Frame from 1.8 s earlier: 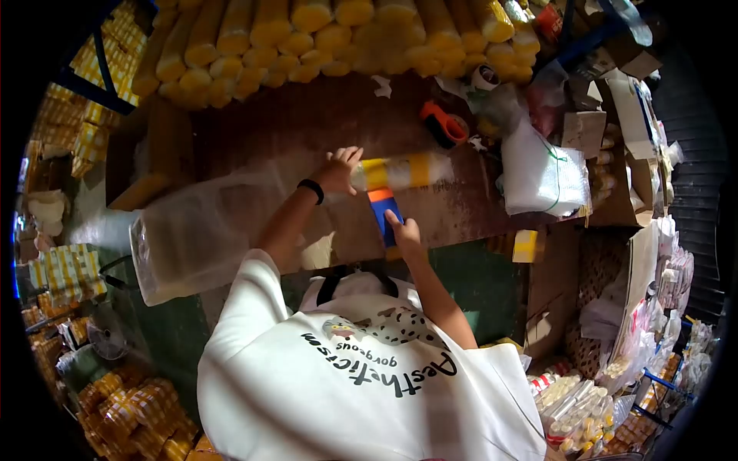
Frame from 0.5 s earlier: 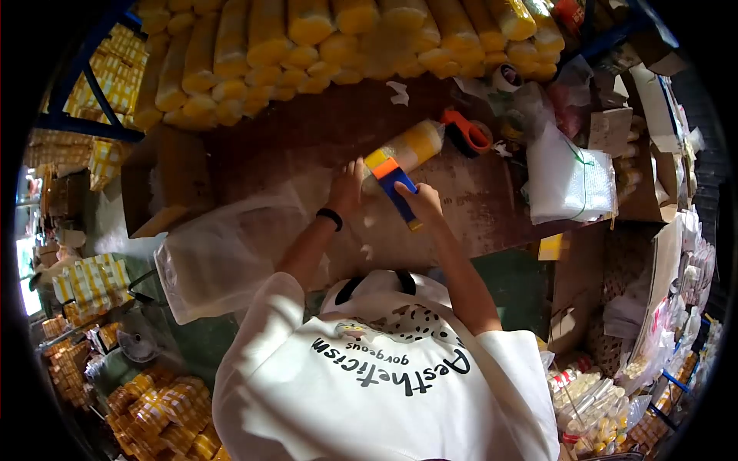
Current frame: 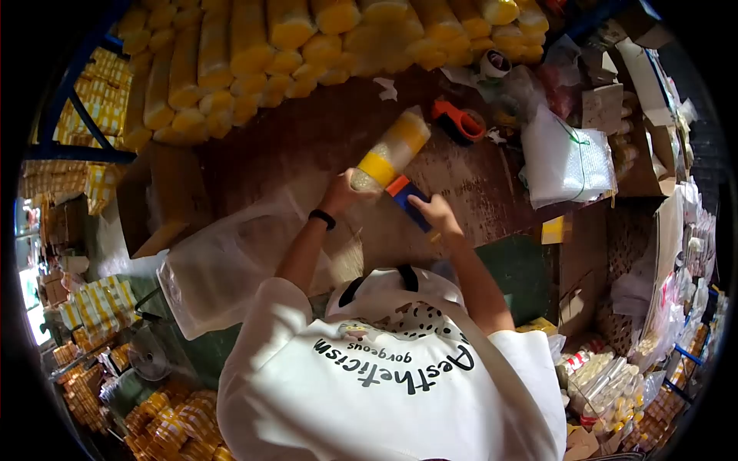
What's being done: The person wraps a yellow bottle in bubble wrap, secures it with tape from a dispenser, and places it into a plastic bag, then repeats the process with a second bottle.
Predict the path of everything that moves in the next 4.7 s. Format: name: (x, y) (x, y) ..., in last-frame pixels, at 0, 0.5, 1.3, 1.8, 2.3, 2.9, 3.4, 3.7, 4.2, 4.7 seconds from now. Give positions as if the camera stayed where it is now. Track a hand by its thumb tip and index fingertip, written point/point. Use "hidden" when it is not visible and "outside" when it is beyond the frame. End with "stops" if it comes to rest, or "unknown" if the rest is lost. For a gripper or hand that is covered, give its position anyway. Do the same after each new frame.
bubble-wrapped bottle with yellow tape bands: (391, 151) (382, 136) (376, 134) (406, 179) (475, 244) (475, 244) (475, 244) (475, 244) (475, 244) (442, 215)
blue and orange tape dispenser: (411, 202) (391, 184) (397, 178) (476, 226) (468, 255) (474, 268) (500, 220) (503, 200) (498, 208) (498, 208)
strip of yellow tape: hidden hidden hidden hidden hidden hidden (497, 319) (448, 246) (457, 226) (540, 203)
left hand: (376, 196)/(363, 174) (359, 180)/(346, 143) (359, 172)/(347, 138) (395, 234)/(396, 212) (448, 240)/(455, 218) (450, 226)/(450, 225) (481, 307)/(489, 307) (445, 228)/(443, 218) (447, 237)/(442, 228) (406, 251)/(397, 229)
right hand: (408, 197)/(425, 210) (391, 184)/(408, 195) (378, 180)/(395, 179) (484, 224)/(484, 224) (468, 273)/(478, 255) (475, 288)/(490, 270) (518, 222)/(505, 223) (492, 207)/(510, 201) (465, 236)/(466, 228) (491, 238)/(520, 214)

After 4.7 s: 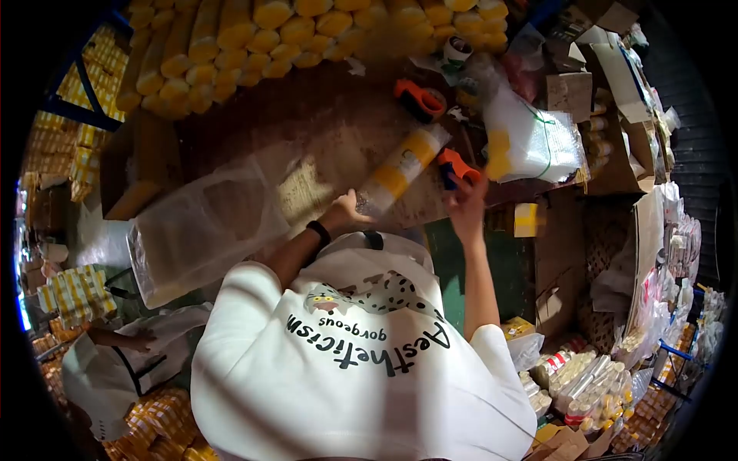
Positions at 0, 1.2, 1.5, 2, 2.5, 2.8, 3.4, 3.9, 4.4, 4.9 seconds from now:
bubble-wrapped bottle with yellow tape bands: (399, 172) (330, 211) (342, 200) (329, 208) (294, 216) (283, 217) (275, 232) (271, 233) (281, 235) (235, 233)
strip of yellow tape: (497, 154) (388, 122) (384, 129) (380, 143) (344, 131) (327, 134) (306, 140) (297, 153) (294, 158) (259, 146)
left hand: (366, 216)/(358, 195) (338, 241)/(340, 196) (351, 226)/(337, 183) (312, 199)/(310, 192) (277, 222)/(274, 210) (296, 222)/(284, 207) (294, 241)/(285, 241) (289, 244)/(274, 234) (278, 226)/(280, 224) (246, 225)/(244, 224)
right hand: (449, 192)/(477, 166) (366, 191)/(384, 133) (363, 210)/(376, 148) (372, 188)/(389, 149) (342, 189)/(352, 147) (329, 191)/(332, 146) (318, 214)/(306, 170) (307, 204)/(312, 161) (307, 196)/(307, 159) (269, 189)/(276, 149)

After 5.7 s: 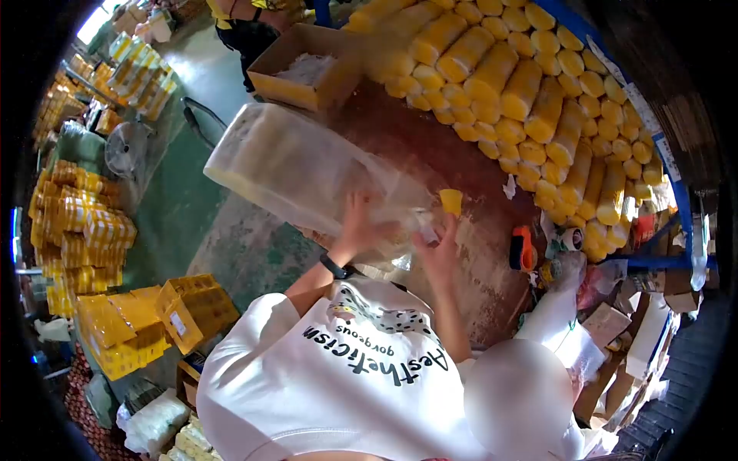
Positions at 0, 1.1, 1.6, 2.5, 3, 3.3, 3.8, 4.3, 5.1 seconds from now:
bubble-wrapped bottle with yellow tape bands: (398, 234) (405, 232) (395, 233) (393, 224) (388, 222) (389, 221) (389, 219) (394, 222) (381, 229)
strip of yellow tape: (451, 202) (445, 203) (422, 171) (402, 173) (404, 169) (412, 171) (414, 168) (426, 214) (380, 220)
left hand: (394, 215)/(378, 198) (400, 251)/(403, 237) (395, 246)/(395, 231) (382, 239)/(387, 228) (389, 232)/(392, 217) (387, 228)/(385, 221) (387, 220)/(382, 203) (386, 220)/(381, 199) (395, 230)/(383, 196)
right hand: (414, 234)/(449, 213) (415, 231)/(440, 213) (396, 218)/(415, 189) (392, 217)/(402, 186) (394, 223)/(406, 182) (398, 221)/(412, 185) (389, 226)/(406, 182) (432, 228)/(435, 221) (388, 232)/(391, 219)

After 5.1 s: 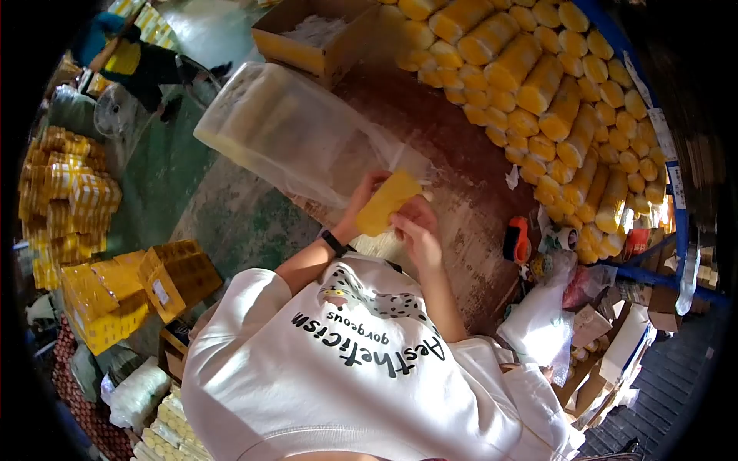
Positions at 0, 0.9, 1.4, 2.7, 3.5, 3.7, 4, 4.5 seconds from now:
bubble-wrapped bottle with yellow tape bands: (385, 210) (399, 212) (409, 207) (433, 227) (471, 302) (471, 304) (467, 294) (467, 282)
strip of yellow tape: (387, 202) (418, 216) (432, 211) (497, 225) (506, 317) (510, 320) (509, 297) (514, 295)
left hand: (400, 213)/(390, 175) (400, 212)/(404, 189) (407, 226)/(392, 192) (414, 226)/(420, 224) (478, 290)/(476, 287) (476, 285)/(475, 284) (482, 283)/(482, 271) (469, 271)/(466, 256)
right hand: (395, 216)/(399, 202) (430, 216)/(429, 201) (456, 216)/(452, 194) (459, 244)/(484, 231) (477, 319)/(497, 318) (477, 310)/(502, 318) (471, 295)/(499, 302) (482, 290)/(506, 297)

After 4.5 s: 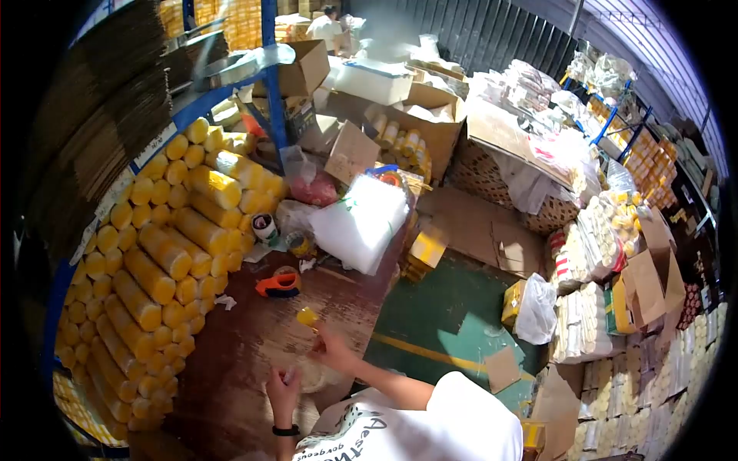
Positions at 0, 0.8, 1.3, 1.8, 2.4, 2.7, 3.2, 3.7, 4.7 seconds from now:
bubble-wrapped bottle with yellow tape bands: (307, 371) (312, 370) (311, 367) (312, 372) (326, 371) (320, 365) (320, 372) (306, 365) (308, 371)
strip of yellow tape: (307, 317) (302, 318) (316, 330) (301, 332) (310, 327) (324, 328) (321, 329) (325, 319) (295, 321)
left hand: (297, 372)/(286, 376) (307, 367)/(294, 364) (313, 371)/(300, 364) (304, 378)/(300, 376) (335, 374)/(322, 357) (337, 378)/(322, 356) (317, 375)/(305, 358) (305, 385)/(300, 383) (298, 370)/(296, 363)
right hand: (310, 355)/(311, 324) (308, 355)/(307, 327) (326, 365)/(320, 336) (322, 363)/(311, 339) (317, 350)/(317, 331) (329, 350)/(326, 326) (325, 352)/(326, 327) (346, 347)/(341, 312) (307, 363)/(300, 334)

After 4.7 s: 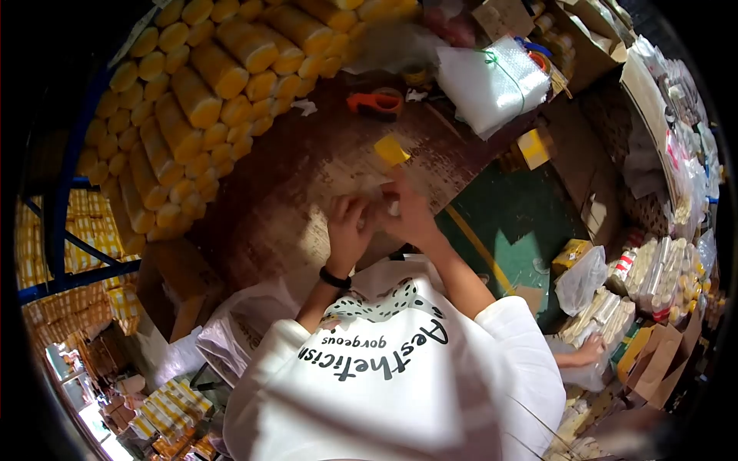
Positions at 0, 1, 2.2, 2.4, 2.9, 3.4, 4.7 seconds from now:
bubble-wrapped bottle with yellow tape bands: (378, 217) (307, 266) (297, 288) (298, 289) (300, 287) (284, 289) (292, 288)
strip of yellow tape: (391, 150) (284, 205) (271, 245) (264, 247) (269, 242) (251, 232) (293, 261)
left hand: (367, 210)/(368, 201) (330, 275)/(302, 269) (291, 305)/(282, 304) (288, 300)/(286, 300) (290, 294)/(285, 302) (292, 288)/(279, 288) (281, 288)/(265, 277)
right hand: (382, 206)/(391, 167) (315, 261)/(292, 217) (296, 266)/(280, 242) (292, 270)/(279, 246) (293, 272)/(277, 241) (279, 277)/(259, 241) (297, 256)/(285, 252)

